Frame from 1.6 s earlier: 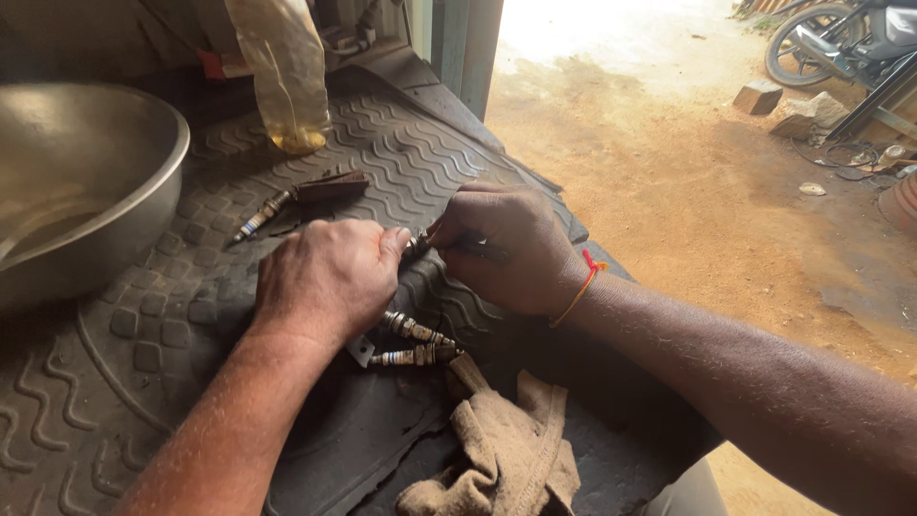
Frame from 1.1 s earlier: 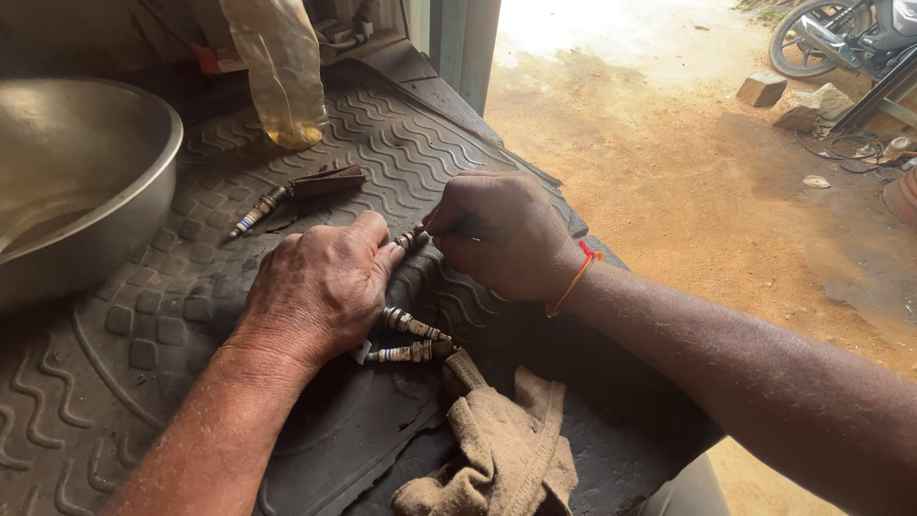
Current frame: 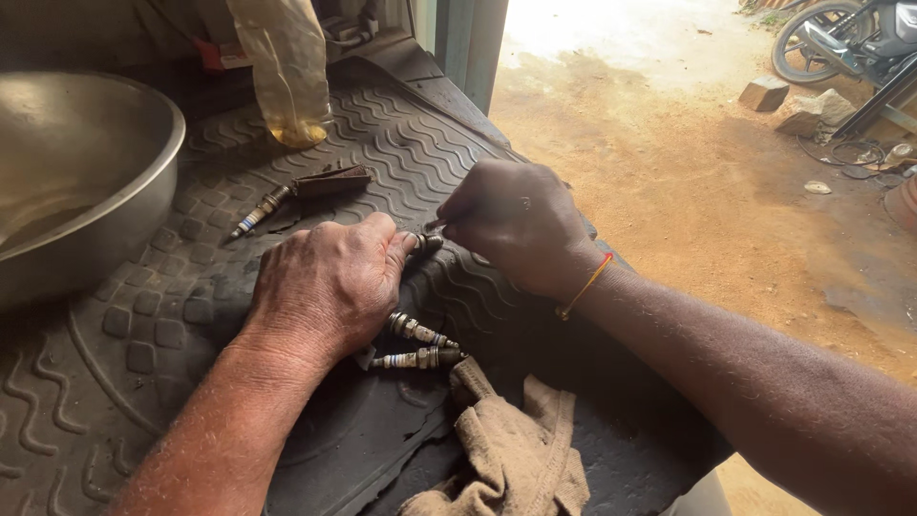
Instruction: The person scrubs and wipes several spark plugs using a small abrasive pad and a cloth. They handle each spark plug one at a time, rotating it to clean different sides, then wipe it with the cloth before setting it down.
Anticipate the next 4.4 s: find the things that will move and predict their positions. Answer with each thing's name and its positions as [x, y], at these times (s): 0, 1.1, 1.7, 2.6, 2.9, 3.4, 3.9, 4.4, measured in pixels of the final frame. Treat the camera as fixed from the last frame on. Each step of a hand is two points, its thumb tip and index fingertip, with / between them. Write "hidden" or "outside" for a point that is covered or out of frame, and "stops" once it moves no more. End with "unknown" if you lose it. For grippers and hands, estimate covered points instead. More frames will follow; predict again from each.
thin metal pick tool: [441, 224] [476, 236] [476, 244] [471, 235] [467, 226] [468, 235] [467, 257] [457, 230]
left hand: [408, 235]/[385, 253] [410, 257]/[379, 245] [412, 240]/[385, 254] [403, 238]/[376, 249] [408, 253]/[387, 241] [409, 244]/[382, 253] [406, 227]/[379, 253] [403, 231]/[390, 256]
right hand: [447, 232]/[449, 214] [450, 246]/[455, 232] [451, 257]/[447, 241] [443, 238]/[445, 226] [444, 239]/[445, 227] [441, 241]/[443, 231] [451, 267]/[441, 257] [445, 236]/[450, 223]

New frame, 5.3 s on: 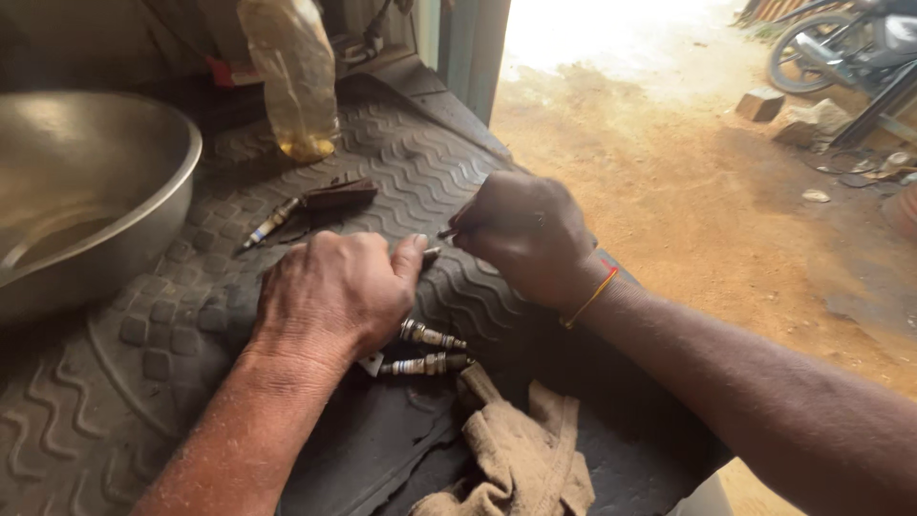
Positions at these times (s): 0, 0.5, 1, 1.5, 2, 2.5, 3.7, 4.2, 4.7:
spark plug: [427, 254] [402, 262] [378, 253] [337, 235] [348, 248] [372, 252] [369, 247] [403, 254] [411, 251]
thin metal pick tool: [451, 232] [448, 232] [449, 259] [451, 290] [441, 278] stops
beige cloth rag: [519, 459] [519, 459] [519, 459] [519, 459] [526, 455] [475, 355] [472, 372] [482, 367] [480, 381]
left hand: [413, 233]/[376, 269] [407, 281]/[385, 244] [383, 262]/[370, 241] [350, 243]/[336, 229] [357, 262]/[364, 239] [381, 263]/[388, 242] [393, 237]/[401, 248] [431, 256]/[434, 249] [417, 238]/[425, 274]
right hand: [458, 243]/[464, 232] [455, 241]/[460, 226] [472, 268]/[444, 258] [490, 281]/[416, 295] [482, 425]/[468, 424] [478, 200]/[470, 179] [428, 265]/[423, 242] [447, 254]/[450, 246] [438, 264]/[446, 252]

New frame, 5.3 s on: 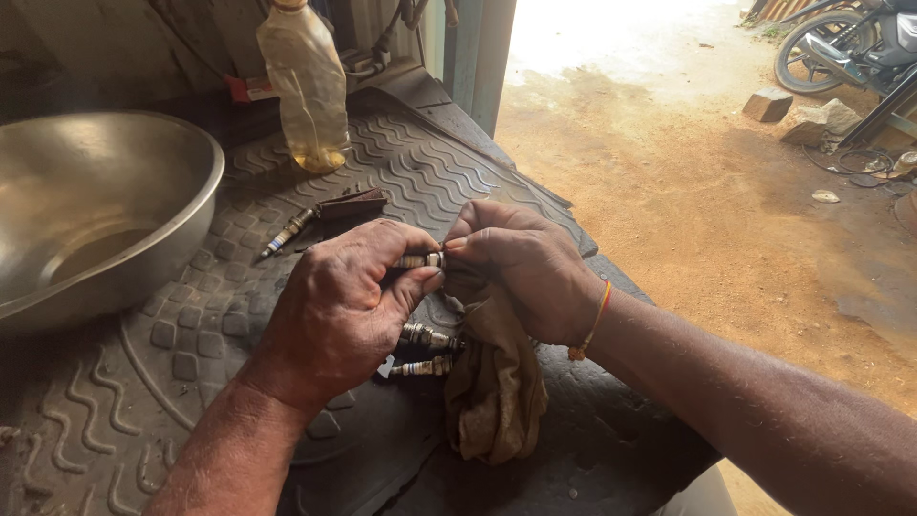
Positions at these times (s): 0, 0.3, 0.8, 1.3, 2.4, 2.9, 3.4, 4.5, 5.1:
spark plug: [421, 261] [409, 263] [427, 254] [387, 271] [402, 266] [415, 271] [400, 259] [421, 261] [396, 253]
beige cloth rag: [493, 373] [490, 394] [493, 374] [494, 354] [496, 379] [495, 356] [496, 354] stops
left hand: [442, 270]/[436, 253] [407, 244]/[402, 303] [433, 268]/[428, 278] [400, 284]/[400, 274] [403, 271]/[414, 268] [410, 275]/[421, 259] [379, 242]/[414, 274] [417, 280]/[427, 261] [408, 273]/[394, 247]
right hand: [457, 241]/[457, 243] [436, 286]/[445, 278] [442, 255]/[452, 251] [475, 205]/[470, 205] [427, 281]/[422, 269] [448, 220]/[443, 225] [458, 228]/[446, 227] [471, 211]/[457, 216] [470, 218]/[458, 222]

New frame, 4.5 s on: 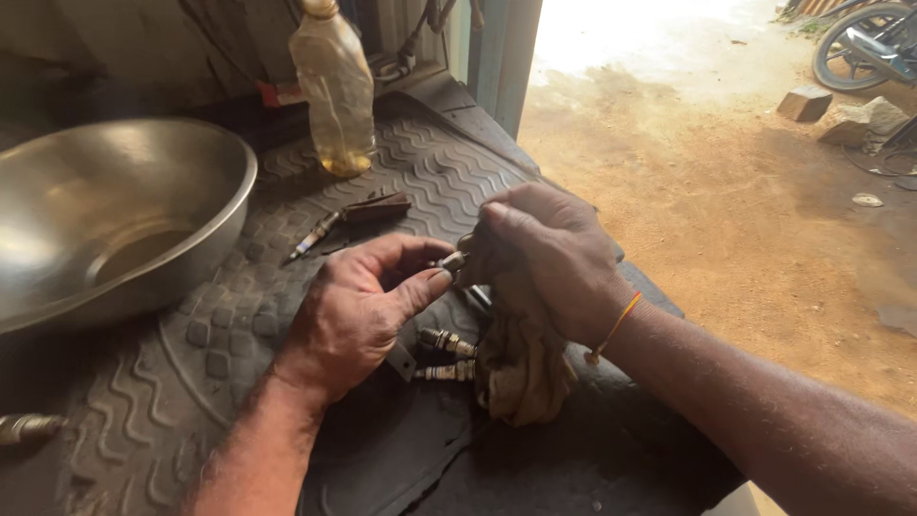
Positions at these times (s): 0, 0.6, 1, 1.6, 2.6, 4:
spark plug: [450, 262] [425, 255] [419, 252] [382, 232] [414, 253] [457, 266]
beige cloth rag: [521, 351] [527, 355] [530, 373] [368, 496] [478, 461] [478, 461]
flat metal blade: [401, 361] [401, 361] [401, 361] [401, 361] hidden [474, 246]
spark plug: [449, 343] [449, 343] [449, 343] [449, 343] [447, 362] [457, 350]
left hand: [445, 280]/[455, 262] [437, 274]/[423, 249] [433, 276]/[425, 238] [403, 247]/[391, 226] [430, 267]/[422, 246] [477, 281]/[454, 265]
right hand: [499, 214]/[485, 218] [497, 220]/[485, 224] [476, 257]/[467, 255] [457, 506]/[447, 480] [422, 387]/[434, 372] [496, 267]/[494, 260]

